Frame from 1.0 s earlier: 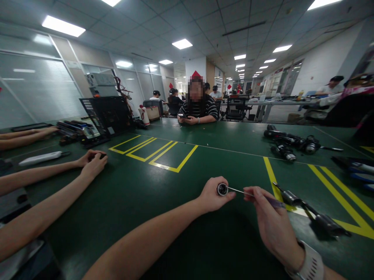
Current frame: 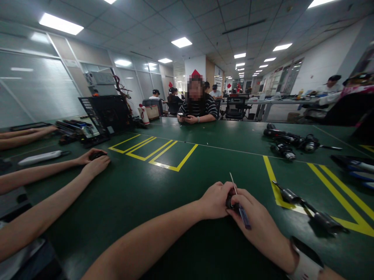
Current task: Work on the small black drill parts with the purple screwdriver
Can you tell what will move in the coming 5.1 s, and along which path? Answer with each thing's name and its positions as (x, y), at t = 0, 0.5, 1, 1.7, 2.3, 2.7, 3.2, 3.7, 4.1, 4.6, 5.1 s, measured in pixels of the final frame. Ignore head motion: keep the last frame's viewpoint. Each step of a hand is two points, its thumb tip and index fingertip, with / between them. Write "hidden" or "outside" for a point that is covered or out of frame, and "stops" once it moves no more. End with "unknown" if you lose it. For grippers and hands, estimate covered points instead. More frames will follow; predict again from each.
purple screwdriver: (241, 210) (286, 176) (351, 199) (287, 181) (249, 212) (257, 211) (263, 205) (293, 200) (284, 201) (279, 204) (271, 205)
black cylindrical drill part with shaft: (230, 200) (270, 173) (343, 198) (328, 201) stops
black cylindrical drill part with shaft: (289, 195) (289, 195) (289, 195) (284, 197) (236, 211) (237, 210) (250, 205) (238, 191) (246, 199) (236, 187) (232, 183)
left hand: (233, 211)/(238, 191) (239, 203)/(234, 171) (242, 207)/(243, 181) (241, 207)/(243, 185) (246, 231)/(244, 209) (244, 227)/(249, 207) (241, 215)/(248, 211) (236, 202)/(242, 194) (239, 211)/(249, 211) (237, 194)/(236, 181) (232, 188)/(231, 177)
right hand: (233, 211)/(228, 208) (267, 177)/(274, 174) (330, 198)/(339, 198) (278, 198)/(279, 195) (245, 214)/(241, 212) (244, 211)/(243, 212) (252, 202)/(248, 200) (274, 190)/(266, 200) (267, 193)/(264, 211) (262, 196)/(261, 214) (254, 199)/(259, 217)

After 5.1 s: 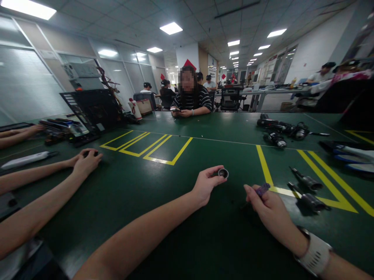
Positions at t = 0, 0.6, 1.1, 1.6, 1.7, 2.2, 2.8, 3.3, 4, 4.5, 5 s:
purple screwdriver: (260, 191) (258, 195) (248, 205) (247, 206) (252, 203) (251, 204) (247, 205) (272, 189) (263, 188) (266, 184) (257, 197)
black cylindrical drill part with shaft: (223, 173) (226, 178) (225, 179) (224, 181) (223, 181) (223, 181) (224, 181) (222, 180) (222, 181) (225, 178) (226, 180)
left hand: (224, 178)/(224, 167) (226, 183)/(226, 171) (226, 183)/(226, 172) (225, 182)/(226, 174) (225, 181)/(225, 173) (224, 182)/(225, 174) (225, 183)/(226, 175) (223, 182)/(223, 173) (224, 181)/(225, 174) (224, 180)/(226, 170) (229, 181)/(228, 172)
right hand: (244, 187)/(249, 203) (244, 190)/(238, 190) (237, 202)/(228, 196) (236, 203)/(228, 197) (241, 198)/(234, 196) (238, 200)/(232, 199) (236, 202)/(227, 196) (255, 185)/(256, 201) (248, 182)/(254, 199) (256, 175)/(254, 187) (242, 192)/(236, 190)

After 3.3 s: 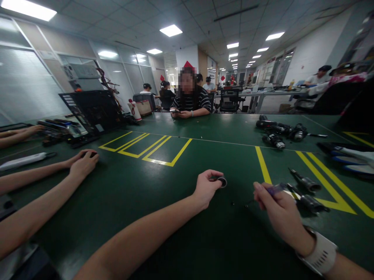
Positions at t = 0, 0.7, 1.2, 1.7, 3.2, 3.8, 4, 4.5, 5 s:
purple screwdriver: (271, 191) (263, 189) (266, 186) (257, 199) (250, 209) (248, 210) (248, 210) stops
right hand: (254, 187)/(255, 203) (247, 184)/(254, 201) (256, 177)/(253, 189) (242, 194)/(236, 192) (237, 205)/(230, 198) (237, 205)/(230, 198) stops

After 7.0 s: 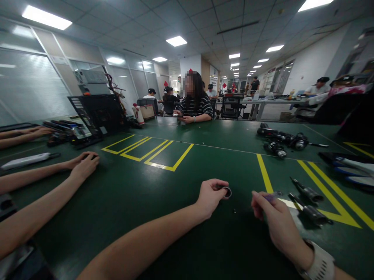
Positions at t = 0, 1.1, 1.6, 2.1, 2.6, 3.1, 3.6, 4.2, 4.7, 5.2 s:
purple screwdriver: (268, 198) (260, 204) (262, 204) (262, 206) (263, 206) (260, 211) (269, 212) (262, 208) (265, 215) (258, 215)
black cylindrical drill part with shaft: (226, 192) (229, 195) (231, 198) (231, 197) (231, 198) (235, 203) (240, 207) (232, 196) (228, 191) (230, 193)
left hand: (227, 190)/(229, 183) (233, 194)/(233, 187) (236, 197)/(236, 191) (236, 196)/(236, 190) (237, 197)/(236, 191) (241, 202)/(240, 195) (244, 212)/(245, 202) (232, 197)/(234, 187) (230, 194)/(229, 181) (232, 193)/(232, 185)
right hand: (252, 192)/(252, 207) (242, 197)/(241, 210) (244, 197)/(243, 210) (244, 200)/(244, 214) (245, 199)/(247, 215) (243, 205)/(245, 221) (249, 205)/(252, 222) (245, 202)/(246, 218) (249, 206)/(245, 214) (242, 207)/(236, 205)

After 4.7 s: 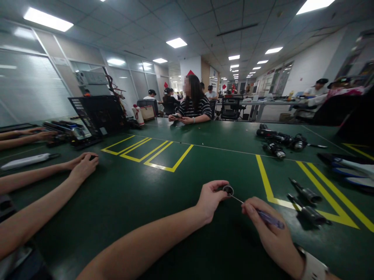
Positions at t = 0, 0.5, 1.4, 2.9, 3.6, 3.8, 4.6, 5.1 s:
purple screwdriver: (263, 215) (256, 215) (254, 220) (261, 220) (255, 219) (256, 218) (258, 213) (257, 213)
black cylindrical drill part with shaft: (227, 191) (229, 194) (229, 195) (213, 178) (221, 195) stops
left hand: (229, 195)/(228, 182) (231, 193)/(231, 185) (229, 194)/(234, 185) (222, 184)/(216, 177) (231, 200)/(224, 199) stops
right hand: (248, 206)/(244, 214) (241, 207)/(235, 206) (239, 214)/(233, 208) (246, 214)/(238, 212) (241, 212)/(237, 216) (241, 212)/(237, 218) (242, 205)/(238, 211) (241, 206)/(238, 212)

